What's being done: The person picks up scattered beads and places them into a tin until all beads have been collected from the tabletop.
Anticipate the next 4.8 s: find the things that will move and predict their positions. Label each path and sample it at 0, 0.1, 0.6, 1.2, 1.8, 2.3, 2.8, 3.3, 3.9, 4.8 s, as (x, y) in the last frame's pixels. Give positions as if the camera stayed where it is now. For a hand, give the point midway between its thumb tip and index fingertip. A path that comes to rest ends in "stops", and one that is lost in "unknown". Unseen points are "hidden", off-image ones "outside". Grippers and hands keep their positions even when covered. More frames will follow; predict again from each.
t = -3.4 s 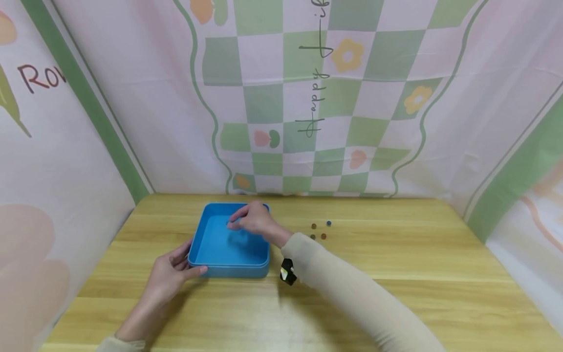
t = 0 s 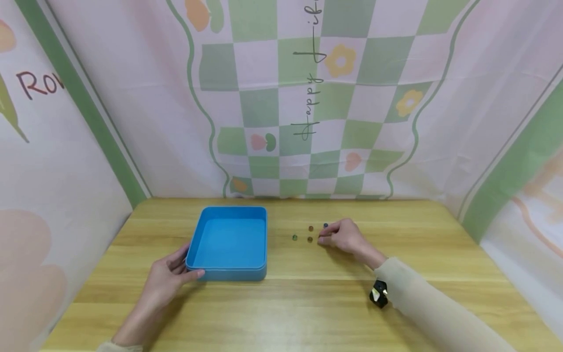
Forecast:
dark red bead: (319, 239) (318, 238) (308, 232) (287, 224) (266, 221) (254, 218) (247, 219) (243, 220) (204, 263) (204, 263)
right hand: (330, 238) (329, 237) (319, 232) (298, 225) (277, 222) (265, 221) (257, 220) (254, 221) (255, 220) (293, 214)

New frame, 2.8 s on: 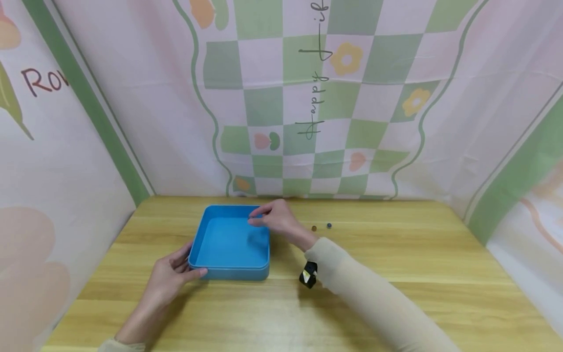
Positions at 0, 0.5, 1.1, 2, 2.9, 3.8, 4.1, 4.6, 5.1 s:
dark red bead: (250, 218) (246, 219) (207, 262) (207, 262) (207, 262) (207, 262) (207, 262) (207, 262) hidden
right hand: (260, 220) (257, 220) (258, 219) (297, 214) (334, 220) (340, 226) stops

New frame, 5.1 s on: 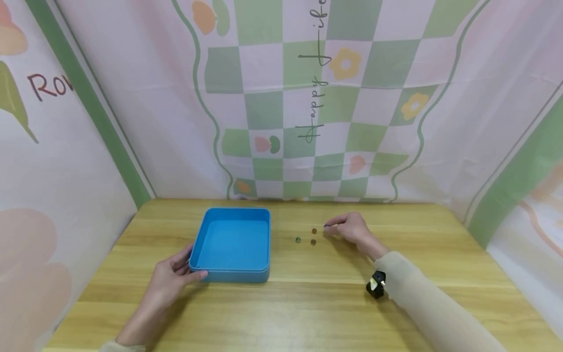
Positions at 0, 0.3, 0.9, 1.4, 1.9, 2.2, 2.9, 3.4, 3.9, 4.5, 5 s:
blue glass bead: (326, 226) (322, 225) (306, 222) (289, 221) (270, 222) (257, 222) (236, 224) (230, 226) (227, 227) (217, 258) (217, 258)
right hand: (337, 228) (333, 226) (318, 223) (299, 224) (280, 225) (268, 226) (249, 227) (244, 227) (241, 229) (246, 225) (284, 222)

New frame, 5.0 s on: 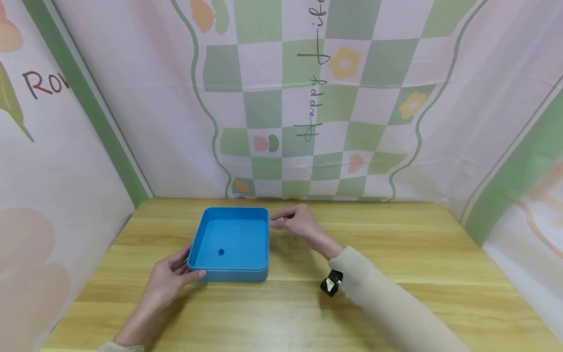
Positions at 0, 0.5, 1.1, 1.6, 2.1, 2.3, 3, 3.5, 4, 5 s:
dark brown bead: (312, 240) (312, 240) (311, 240) (311, 240) (311, 238) (308, 236) (295, 229) (275, 221) (261, 219) (232, 222)
right hand: (282, 221) (313, 231) (322, 240) (322, 242) (321, 238) (320, 237) (306, 230) (286, 222) (270, 221) (243, 225)

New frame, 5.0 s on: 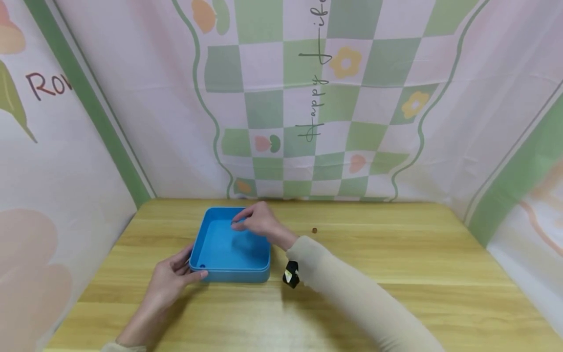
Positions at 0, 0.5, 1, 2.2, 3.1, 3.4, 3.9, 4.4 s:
dark brown bead: (233, 222) (232, 221) (224, 252) (224, 252) hidden hidden hidden hidden
right hand: (245, 225) (243, 226) (244, 224) (314, 217) (326, 229) (325, 230) (323, 229) (315, 227)

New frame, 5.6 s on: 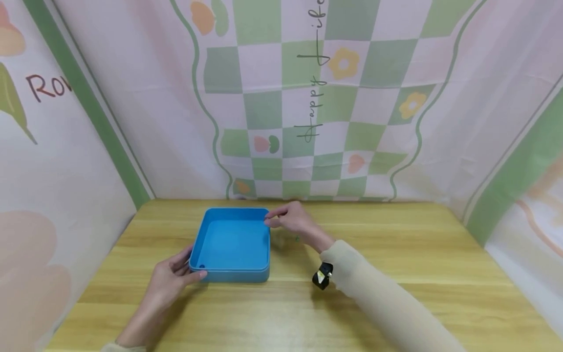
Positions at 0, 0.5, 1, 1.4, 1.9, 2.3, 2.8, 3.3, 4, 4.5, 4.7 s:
amber glass bead: (266, 218) (256, 219) (248, 219) (247, 219) (247, 219) (211, 266) stops
right hand: (277, 221) (266, 221) (260, 221) (259, 221) (259, 221) (260, 220) (275, 219) (292, 225) (308, 234) (310, 238) (310, 239)

